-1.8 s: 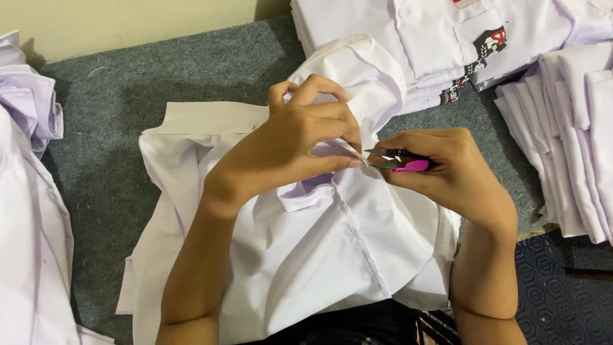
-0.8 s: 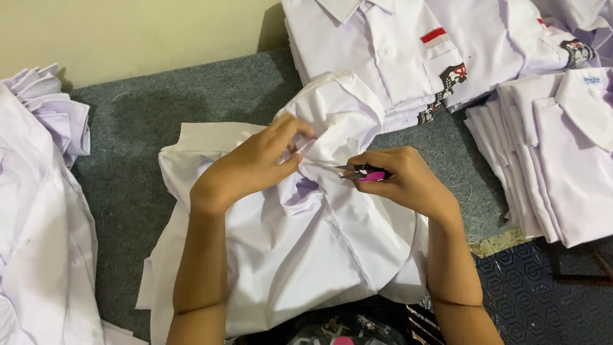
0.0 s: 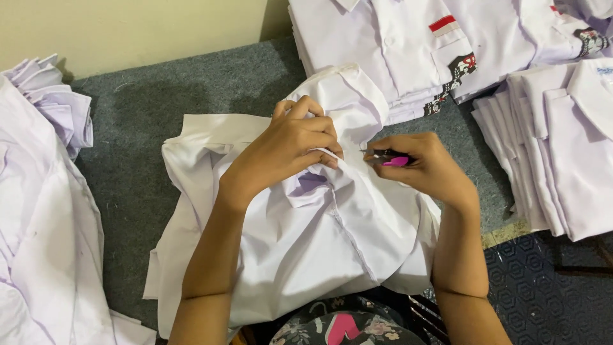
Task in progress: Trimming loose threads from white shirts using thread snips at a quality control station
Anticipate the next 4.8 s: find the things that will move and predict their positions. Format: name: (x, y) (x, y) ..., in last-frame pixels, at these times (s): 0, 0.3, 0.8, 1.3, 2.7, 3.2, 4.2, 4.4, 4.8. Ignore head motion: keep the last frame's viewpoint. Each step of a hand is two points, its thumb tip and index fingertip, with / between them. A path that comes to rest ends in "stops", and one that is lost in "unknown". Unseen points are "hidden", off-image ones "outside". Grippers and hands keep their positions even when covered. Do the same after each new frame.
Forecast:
pink and black thread snips: (391, 158) (384, 157) (373, 174) (365, 172) (361, 170) (380, 153) (442, 111) (418, 141) (373, 170)
right hand: (370, 166)/(362, 152) (369, 169)/(365, 154) (359, 186)/(358, 169) (355, 181)/(354, 166) (350, 177)/(350, 167) (361, 173)/(363, 147) (447, 118)/(445, 83) (400, 160)/(409, 128) (360, 181)/(370, 159)

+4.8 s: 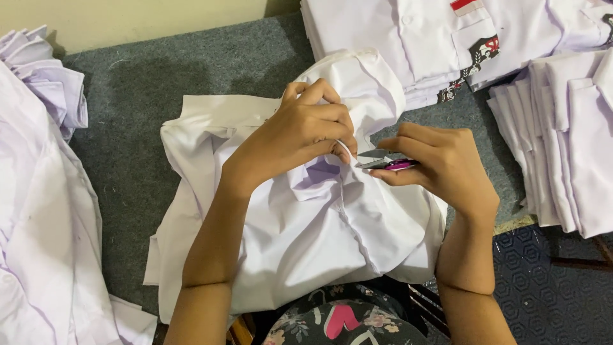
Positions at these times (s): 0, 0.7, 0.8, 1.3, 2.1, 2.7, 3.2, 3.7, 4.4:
pink and black thread snips: (387, 161) (386, 166) (387, 168) (379, 166) (415, 142) (441, 122) (487, 135) (448, 182) (527, 158)
unbuttoned white shirt: (305, 197) (306, 197) (306, 197) (305, 197) (306, 198) (305, 196) (306, 202) (317, 197) (323, 187)
left hand: (349, 144)/(350, 154) (347, 147)/(351, 157) (346, 147)/(352, 156) (344, 145)/(353, 160) (345, 156)/(350, 148) (329, 133)/(328, 125) (335, 125)/(333, 121) (320, 103)/(319, 102) (267, 65)/(263, 69)
right hand: (372, 172)/(383, 149) (368, 178)/(380, 157) (373, 182)/(382, 159) (368, 180)/(371, 158) (386, 163)/(394, 138) (412, 115)/(410, 143) (452, 115)/(452, 135) (428, 179)/(451, 195) (488, 153)/(505, 175)

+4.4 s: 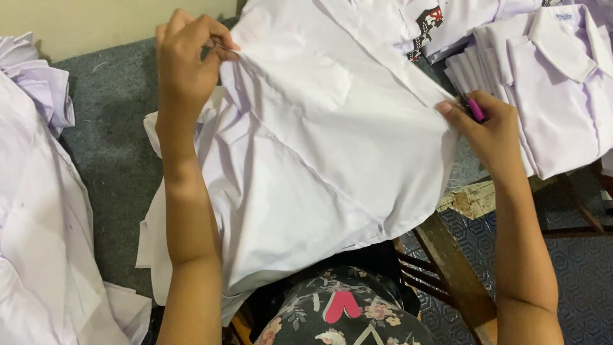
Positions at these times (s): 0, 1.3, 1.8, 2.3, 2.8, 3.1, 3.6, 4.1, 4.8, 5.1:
pink and black thread snips: (473, 107) (473, 101) (402, 191) (435, 199) (439, 183) (410, 200) (460, 189) (450, 168) (404, 111) (415, 111)
unbuttoned white shirt: (297, 153) (289, 150) (282, 160) (286, 157) (284, 156) (285, 157) (285, 157) (285, 157) (278, 164) (273, 163)
left hand: (234, 45)/(230, 47) (186, 41)/(193, 37) (379, 183)/(387, 157) (380, 196)/(389, 154) (380, 195)/(388, 155) (379, 195)/(388, 155) (380, 195)/(388, 156) (337, 170)/(343, 156) (206, 141)/(164, 124) (175, 134)/(141, 105)
right hand: (440, 108)/(458, 127) (451, 104)/(454, 103) (391, 196)/(388, 185) (413, 202)/(421, 203) (418, 187)/(421, 178) (403, 203)/(400, 189) (434, 183)/(446, 201) (430, 163)/(433, 161) (388, 114)/(398, 105) (399, 109)/(407, 106)

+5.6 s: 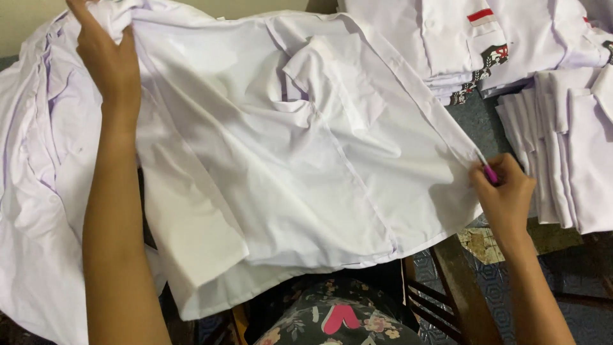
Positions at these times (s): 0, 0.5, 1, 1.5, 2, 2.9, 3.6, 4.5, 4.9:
pink and black thread snips: (488, 172) (462, 171) (321, 167) (434, 133) (477, 136) (430, 142) (390, 158) (417, 188) (411, 183)
unbuttoned white shirt: (302, 158) (297, 163) (297, 159) (299, 163) (301, 150) (288, 139) (282, 139) stops
left hand: (127, 29)/outside (299, 112)/(290, 90) (317, 100)/(305, 93) (316, 98)/(304, 90) (315, 70)/(299, 55) (365, 141)/(368, 138) (362, 156)/(368, 152) (379, 174)/(387, 172) (389, 172)/(387, 168)
right hand: (478, 168)/(481, 177) (448, 166)/(441, 155) (325, 166)/(320, 161) (421, 125)/(427, 147) (465, 136)/(465, 130) (412, 142)/(410, 133) (388, 161)/(386, 153) (403, 192)/(409, 181) (396, 189)/(405, 182)

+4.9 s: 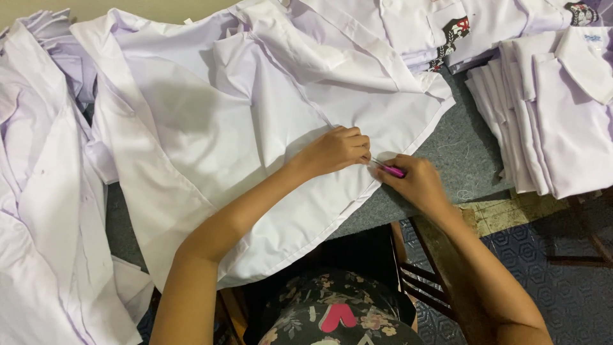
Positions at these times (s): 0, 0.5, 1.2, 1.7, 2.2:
pink and black thread snips: (389, 169) (401, 162) (394, 170) (394, 163) (405, 157)
right hand: (375, 176)/(384, 169) (380, 169)/(382, 171) (373, 173)/(377, 168) (376, 171)/(383, 181) (382, 165)/(386, 166)

